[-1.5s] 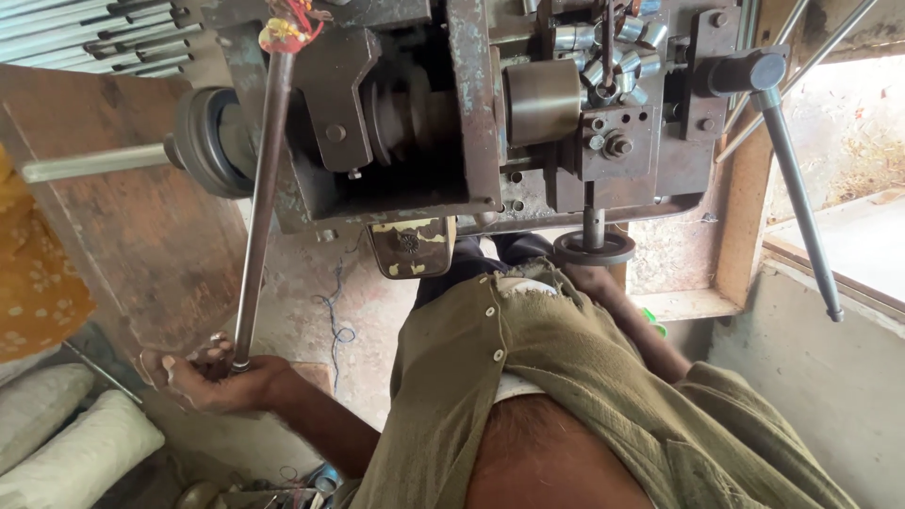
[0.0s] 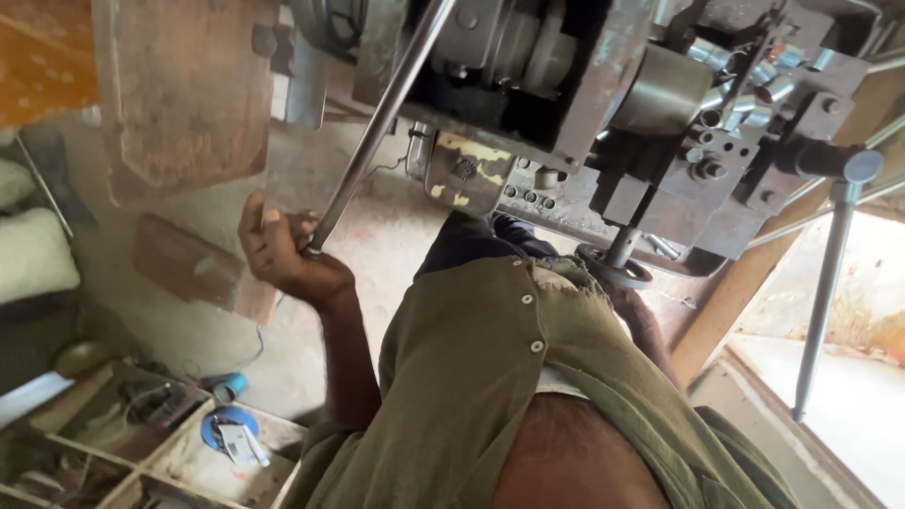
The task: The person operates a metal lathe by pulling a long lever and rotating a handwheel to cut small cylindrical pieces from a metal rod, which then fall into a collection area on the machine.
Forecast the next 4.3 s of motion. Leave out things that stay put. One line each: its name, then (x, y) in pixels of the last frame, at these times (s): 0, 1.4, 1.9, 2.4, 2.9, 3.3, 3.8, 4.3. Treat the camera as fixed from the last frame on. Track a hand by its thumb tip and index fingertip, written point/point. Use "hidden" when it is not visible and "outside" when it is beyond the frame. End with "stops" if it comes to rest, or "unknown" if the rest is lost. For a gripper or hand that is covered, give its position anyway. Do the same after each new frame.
long steel lever: (385, 119) (279, 171) (275, 171) (293, 135) (318, 144) (318, 144) (318, 144) (280, 153)
black lathe handwheel: (612, 266) hidden hidden hidden hidden hidden (585, 215) (561, 213)
left hand: (271, 217)/(259, 194) (247, 230)/(230, 210) (262, 235)/(249, 218) (344, 223)/(319, 186) outside/(34, 160) (10, 154)/outside (167, 314)/(72, 339) (261, 329)/(247, 316)

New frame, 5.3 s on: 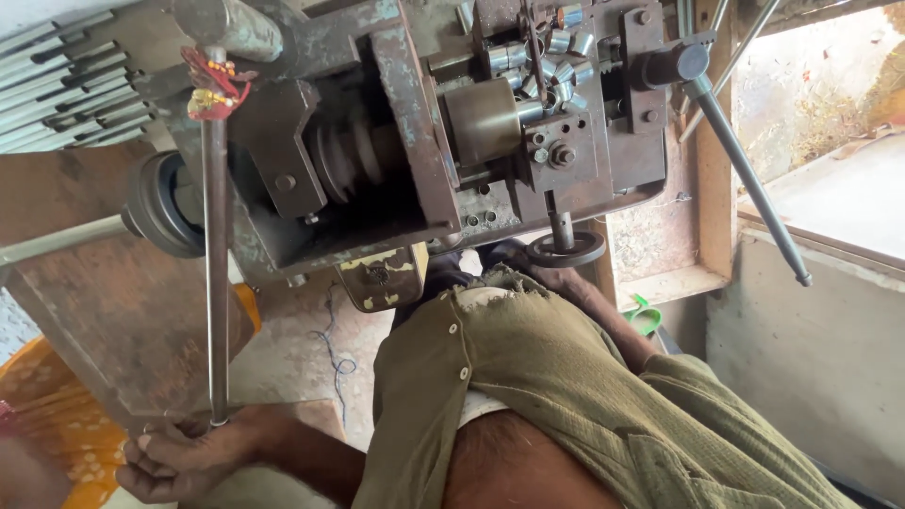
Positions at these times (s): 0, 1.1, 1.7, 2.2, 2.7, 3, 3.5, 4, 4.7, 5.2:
long steel lever: (216, 240) (256, 165) (277, 145) (277, 144) (277, 144) (299, 143) (281, 140) (276, 142) (276, 144) (286, 149)
black lathe handwheel: (564, 249) (579, 277) (589, 279) (587, 281) (587, 280) (586, 276) (590, 280) (586, 281) (587, 280) (594, 288)
left hand: (139, 443)/(113, 452) (129, 347)/(114, 340) (146, 313)/(131, 307) (139, 309)/(127, 304) (139, 316)/(126, 304) (228, 314)/(175, 332) (188, 296)/(126, 310) (173, 305)/(131, 306) (145, 307)/(147, 299) (146, 310)/(150, 293)
right hand: (517, 252)/(499, 236) (636, 280)/(599, 282) (660, 281)/(618, 312) (600, 281)/(579, 303) (579, 307)/(567, 299) (581, 274)/(564, 274) (602, 289)/(598, 282) (644, 281)/(610, 277) (656, 275)/(609, 279) (596, 286)/(599, 281)

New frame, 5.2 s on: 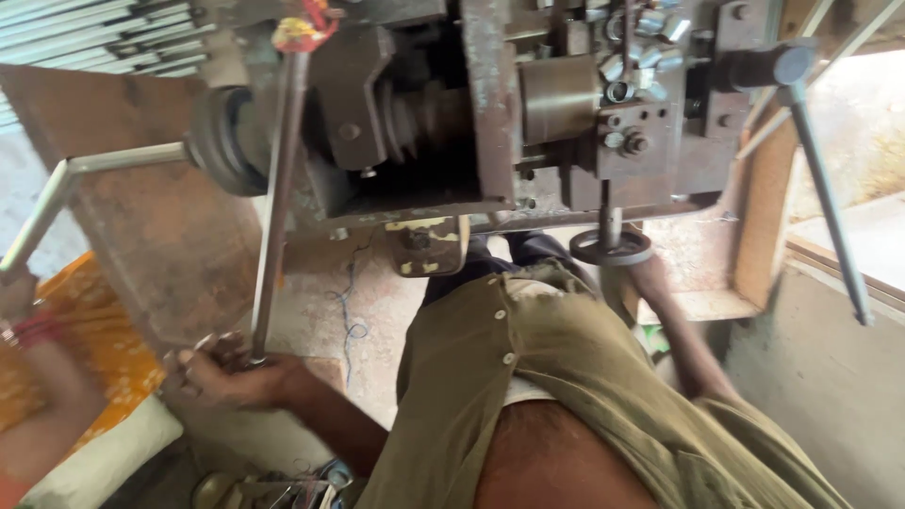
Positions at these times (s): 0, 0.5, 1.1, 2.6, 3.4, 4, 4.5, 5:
long steel lever: (277, 184) (276, 190) (258, 185) (261, 186) (262, 185) stops
black lathe handwheel: (609, 247) (593, 238) stops
left hand: (184, 360)/(184, 343) (206, 384)/(232, 357) (215, 341)/(176, 353) (173, 369)/(163, 351) (223, 340)/(158, 365) (170, 374)/(194, 349) (169, 377)/(194, 353) (187, 365)/(157, 362)
right hand: (611, 246)/(613, 239) (591, 241)/(569, 232) (558, 260)/(556, 251) (614, 246)/(607, 245) (599, 264)/(589, 259) (665, 234)/(626, 232) (672, 224)/(623, 239) (556, 244)/(559, 253)

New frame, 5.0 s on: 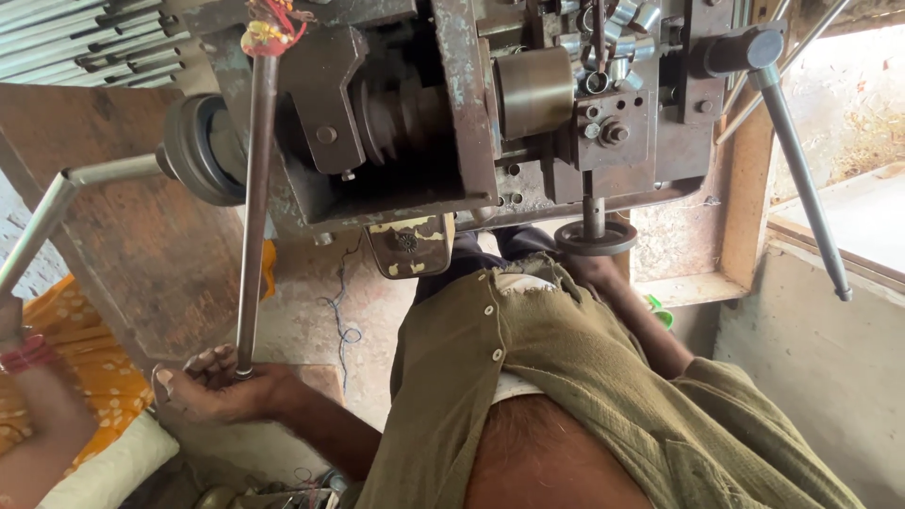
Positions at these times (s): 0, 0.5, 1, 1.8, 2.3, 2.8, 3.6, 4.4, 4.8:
left hand: (183, 375)/(152, 373) (209, 379)/(190, 374) (164, 392)/(195, 368) (176, 378)/(172, 374) (169, 382)/(195, 359) (181, 382)/(183, 355) (170, 383)/(173, 369) (203, 360)/(160, 375) (204, 360)/(163, 375)
right hand: (551, 242)/(554, 251) (584, 240)/(578, 236) (621, 248)/(616, 234) (670, 223)/(623, 234) (613, 237)/(594, 263) (595, 269)/(584, 284) (599, 239)/(593, 229) (669, 223)/(627, 253) (648, 227)/(612, 240)

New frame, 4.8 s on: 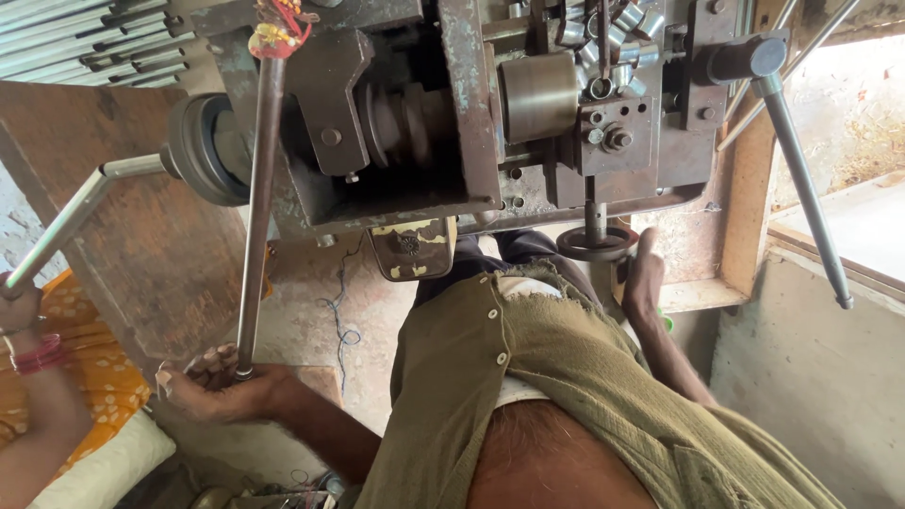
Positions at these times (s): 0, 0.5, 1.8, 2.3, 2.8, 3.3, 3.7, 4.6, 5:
left hand: (203, 358)/(162, 372) (199, 358)/(164, 362) (202, 356)/(159, 372) (178, 379)/(157, 372) (194, 371)/(163, 365) (211, 363)/(182, 363) (202, 356)/(160, 373) (206, 354)/(162, 374) (193, 370)/(159, 371)
right hand: (647, 233)/(611, 245) (610, 264)/(598, 256) (662, 237)/(616, 244) (670, 230)/(620, 238) (545, 252)/(546, 253) (589, 250)/(579, 243) (566, 258)/(565, 262) (669, 232)/(630, 266) (670, 229)/(624, 257)

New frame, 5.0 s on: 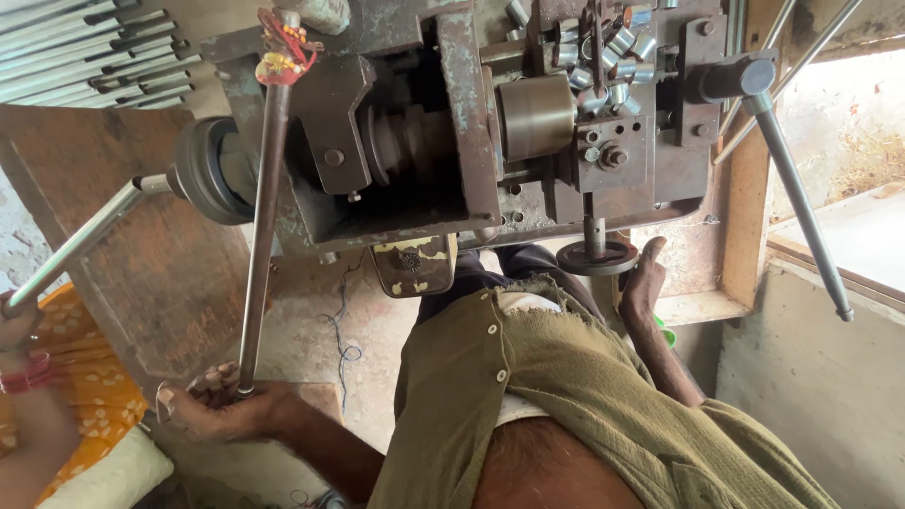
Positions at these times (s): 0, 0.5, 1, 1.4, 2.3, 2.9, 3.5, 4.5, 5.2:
left hand: (191, 385)/(156, 386) (188, 384)/(168, 388) (248, 378)/(198, 410) (180, 385)/(158, 380) (207, 367)/(160, 391) (211, 370)/(167, 393) (209, 388)/(201, 377) (212, 366)/(160, 395) (213, 371)/(165, 395)
right hand: (666, 238)/(621, 267) (572, 251)/(567, 260) (588, 255)/(568, 251) (602, 272)/(593, 263) (662, 237)/(615, 263) (558, 263)/(552, 273) (580, 256)/(566, 253) (654, 248)/(612, 258) (661, 238)/(616, 245)

